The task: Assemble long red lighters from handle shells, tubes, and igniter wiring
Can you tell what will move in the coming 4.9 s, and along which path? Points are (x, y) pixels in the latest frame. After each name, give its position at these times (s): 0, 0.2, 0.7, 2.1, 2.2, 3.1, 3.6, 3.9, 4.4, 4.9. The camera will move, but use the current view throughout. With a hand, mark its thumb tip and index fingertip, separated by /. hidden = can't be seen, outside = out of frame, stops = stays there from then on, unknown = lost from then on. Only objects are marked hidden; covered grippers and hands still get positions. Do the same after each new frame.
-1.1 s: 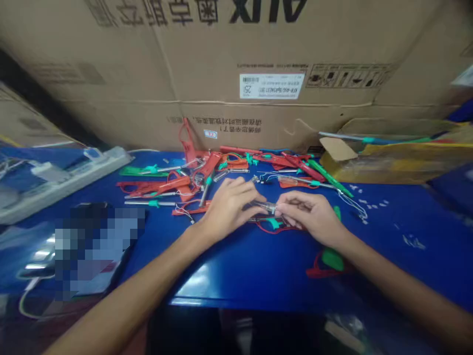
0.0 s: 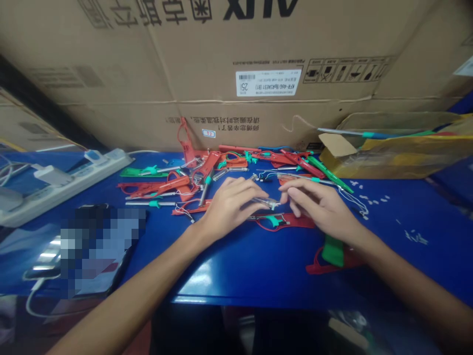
small clear lighter gas tank: (269, 204) (270, 200) (271, 199) (302, 218) (294, 222) (280, 212) (279, 212) (279, 212) (278, 215) (279, 211)
red handle shell with green trigger: (282, 221) (282, 221) (282, 221) (282, 221) (278, 226) (271, 225) stops
left hand: (268, 208)/(269, 201) (271, 208)/(271, 195) (280, 213)/(276, 204) (269, 206)/(267, 205) (271, 210)/(266, 209) (262, 212)/(265, 216) stops
right hand: (288, 193)/(280, 192) (280, 204)/(268, 189) (275, 208)/(267, 212) (309, 227)/(297, 228) (300, 229)/(288, 228) (283, 218)/(274, 212) (282, 218)/(272, 213) (282, 217)/(273, 211) (279, 220)/(271, 216) (284, 217)/(273, 210)

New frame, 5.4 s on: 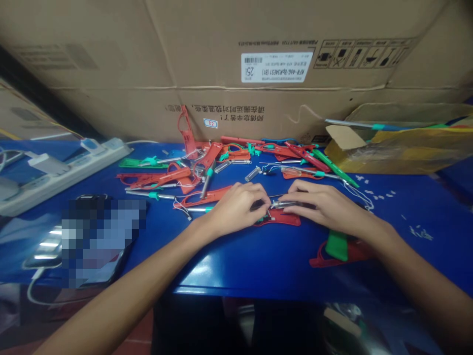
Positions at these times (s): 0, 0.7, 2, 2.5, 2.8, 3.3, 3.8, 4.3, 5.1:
left hand: (268, 205)/(270, 210) (268, 206)/(270, 212) (267, 205)/(268, 210) (268, 207)/(270, 212) (267, 207)/(268, 213) (265, 206)/(266, 211) (266, 206)/(267, 211) (267, 206)/(268, 213) (254, 224)/(257, 214)

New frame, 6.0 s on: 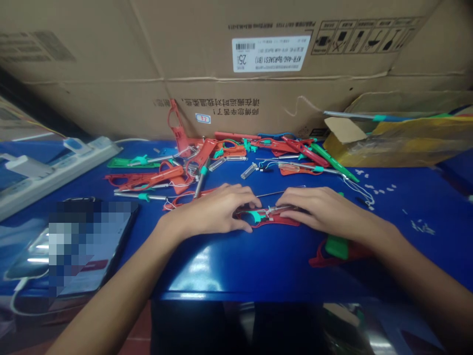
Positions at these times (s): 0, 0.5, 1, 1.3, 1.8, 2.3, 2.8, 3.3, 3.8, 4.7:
left hand: (253, 231)/(261, 211) (253, 230)/(261, 212) (254, 230)/(261, 212) (254, 230)/(261, 212) (261, 238)/(266, 210) (269, 235)/(268, 213) (269, 235)/(268, 216) (269, 236)/(267, 217) stops

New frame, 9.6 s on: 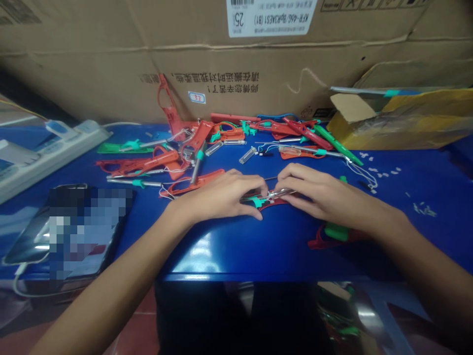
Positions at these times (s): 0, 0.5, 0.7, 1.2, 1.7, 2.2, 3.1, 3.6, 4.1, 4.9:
small clear lighter gas tank: (282, 193) (280, 194) (280, 195) (280, 195) (281, 192) (280, 200) (284, 208) (282, 199) (282, 191) (282, 191)
left hand: (264, 221)/(263, 199) (263, 220)/(264, 197) (263, 220)/(261, 197) (263, 220)/(262, 198) (263, 221)/(262, 198) (263, 220)/(263, 200) (265, 220)/(259, 203) (264, 220)/(263, 198) (263, 219)/(264, 201) (259, 209)/(256, 193)
right hand: (286, 198)/(275, 197) (286, 197)/(276, 198) (288, 195)/(278, 201) (285, 198)/(273, 198) (285, 197)/(273, 196) (284, 206)/(270, 204) (270, 220)/(271, 213) (271, 214)/(268, 206) (277, 201)/(270, 196) (276, 198)/(273, 194)

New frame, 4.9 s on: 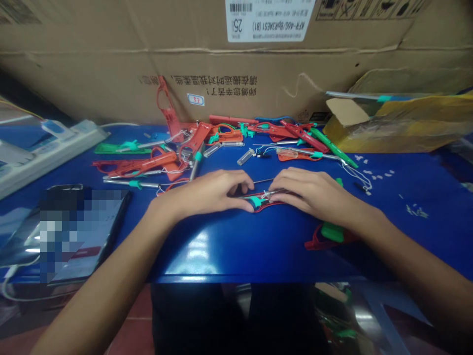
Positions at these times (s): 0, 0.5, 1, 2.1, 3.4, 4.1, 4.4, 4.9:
silver metal nozzle tube: (241, 196) (239, 197) (234, 198) (233, 196) (233, 187) (228, 183) stops
left hand: (256, 210)/(253, 194) (249, 197)/(249, 201) (231, 202)/(230, 199) (230, 195)/(236, 199) (230, 185)/(236, 192) (231, 186)/(238, 185) (229, 189)/(237, 186) (228, 190)/(236, 186)

